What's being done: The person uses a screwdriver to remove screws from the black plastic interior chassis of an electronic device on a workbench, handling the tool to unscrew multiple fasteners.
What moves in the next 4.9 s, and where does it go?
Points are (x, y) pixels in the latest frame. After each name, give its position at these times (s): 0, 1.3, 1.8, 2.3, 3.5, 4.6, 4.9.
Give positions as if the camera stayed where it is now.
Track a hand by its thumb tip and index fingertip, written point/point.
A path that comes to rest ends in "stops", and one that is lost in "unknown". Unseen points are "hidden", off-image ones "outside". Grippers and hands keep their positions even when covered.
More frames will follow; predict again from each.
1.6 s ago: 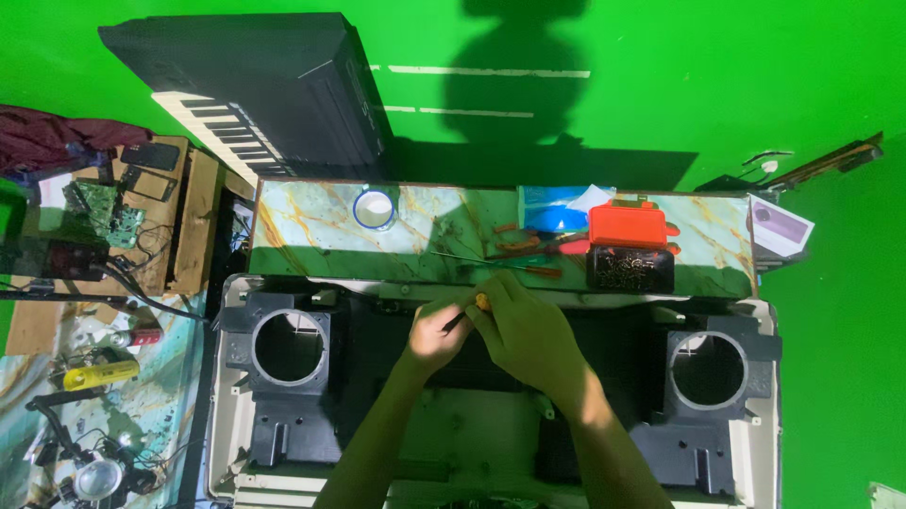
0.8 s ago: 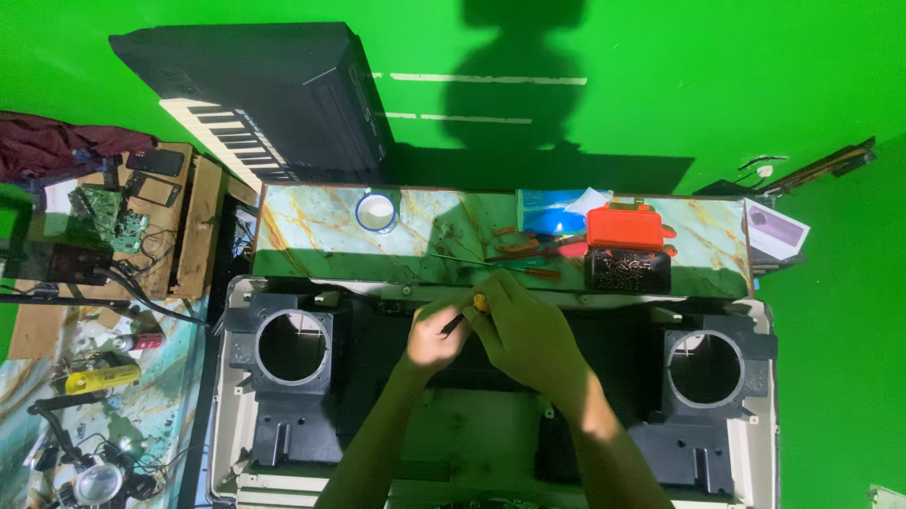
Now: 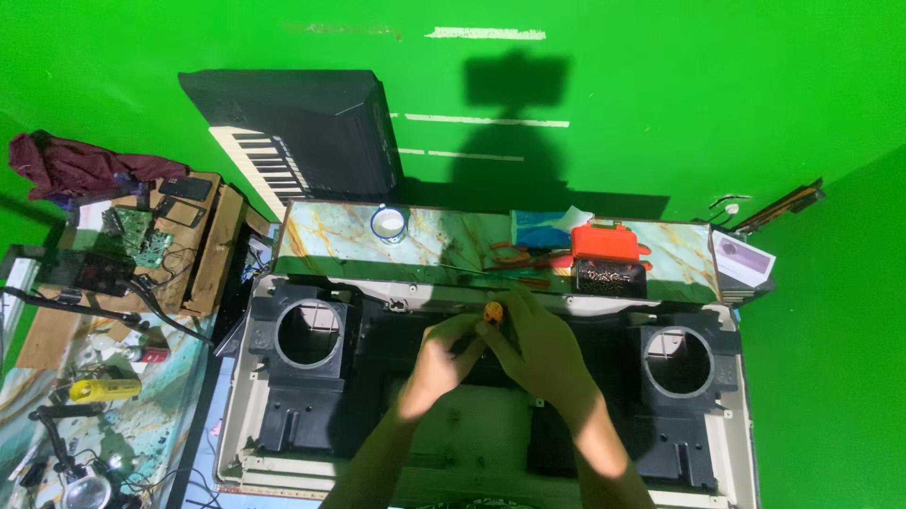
orange and black handled screwdriver: (491, 314) (481, 318) (489, 344) stops
left hand: (486, 340)/(486, 318) (478, 344)/(481, 328) (495, 390)/(494, 383) (492, 399)/(511, 416) (490, 408)/(481, 401) (483, 384)/(488, 390) (477, 382)/(489, 387)
right hand: (483, 329)/(495, 301) (482, 398)/(482, 394) (483, 400)/(470, 390) (476, 398)/(471, 401) (471, 396)/(471, 398) (479, 407)/(482, 393) (481, 403)/(488, 396)

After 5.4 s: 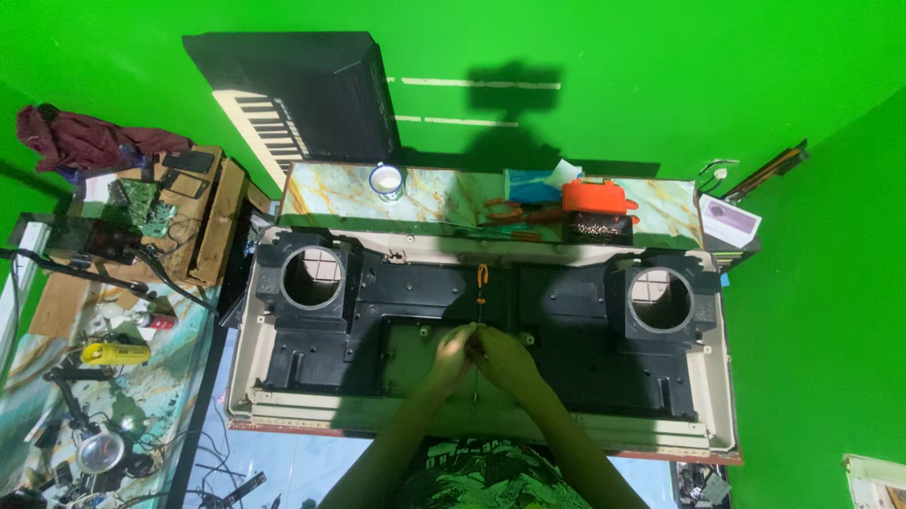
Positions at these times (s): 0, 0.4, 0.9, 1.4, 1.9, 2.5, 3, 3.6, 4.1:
left hand: (474, 317)/(485, 316) (476, 317)/(493, 304) (514, 313)/(512, 285) (565, 280)/(562, 249) (573, 252)/(573, 234) (573, 252)/(574, 237) (578, 257)/(581, 242) (579, 254)/(578, 241) (582, 250)/(581, 235)
right hand: (466, 350)/(470, 340) (473, 336)/(476, 327) (521, 307)/(519, 300) (597, 275)/(597, 273) (610, 251)/(611, 243) (592, 241)/(594, 233) (589, 249)/(589, 244) (588, 254)/(587, 248) (588, 249)/(590, 241)

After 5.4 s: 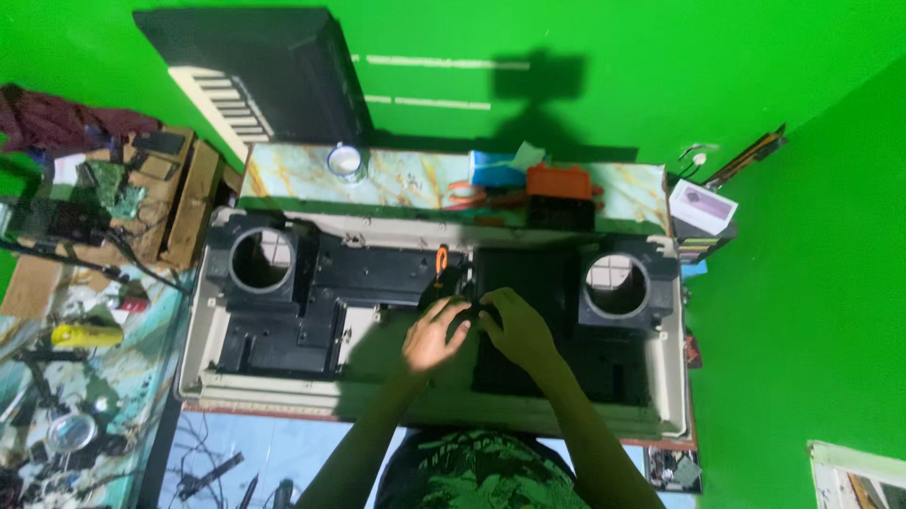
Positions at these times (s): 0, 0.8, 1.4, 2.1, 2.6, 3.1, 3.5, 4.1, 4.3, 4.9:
orange and black handled screwdriver: (440, 270) (440, 270) (443, 286) (450, 286) (477, 309) (470, 340) (433, 343) (422, 338) (425, 345) (407, 359)
left hand: (468, 320)/(467, 299) (446, 350)/(445, 330) (442, 348)/(440, 324) (444, 343)/(448, 328) (455, 345)/(458, 334) (449, 348)/(452, 337) (436, 348)/(440, 331) (412, 343)/(415, 329) (407, 347)/(412, 332) (380, 357)/(384, 345)
right hand: (484, 316)/(486, 301) (451, 359)/(453, 345) (443, 367)/(442, 354) (445, 361)/(446, 350) (449, 343)/(460, 328) (444, 342)/(453, 347) (425, 349)/(436, 348) (415, 341)/(425, 341) (414, 347)/(422, 340) (401, 361)/(404, 342)

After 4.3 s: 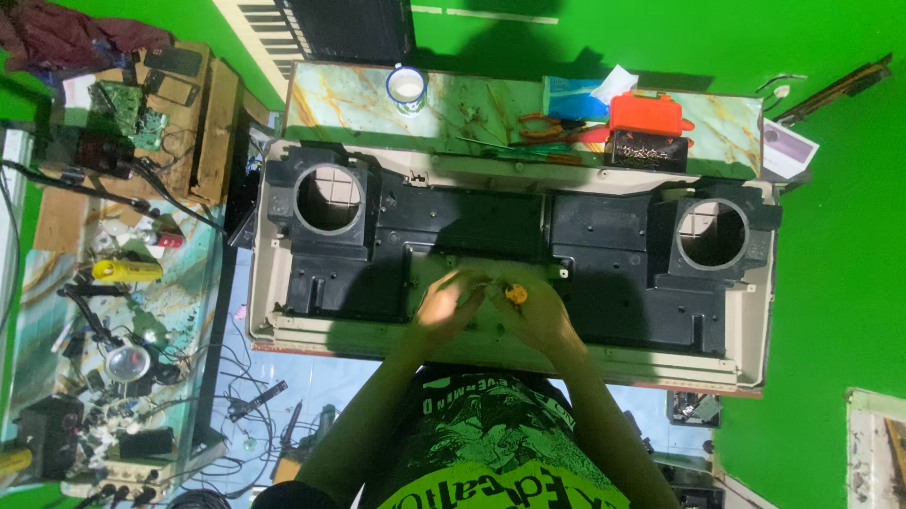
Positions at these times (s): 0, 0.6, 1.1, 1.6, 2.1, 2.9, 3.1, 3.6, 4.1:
orange and black handled screwdriver: (515, 294) (499, 305) (450, 300) (433, 310) (427, 318) stops
left hand: (482, 294)/(487, 278) (454, 303)/(457, 291) (408, 287)/(410, 279) (407, 300)/(409, 289) (406, 307)/(411, 298) (407, 324)/(412, 309) stops
right hand: (493, 294)/(497, 287) (479, 308)/(480, 289) (431, 303)/(435, 292) (423, 316)/(427, 304) (412, 328)/(415, 310) (418, 325)/(422, 310) (415, 323)/(419, 313) (410, 321)/(416, 316) (418, 327)/(425, 318)

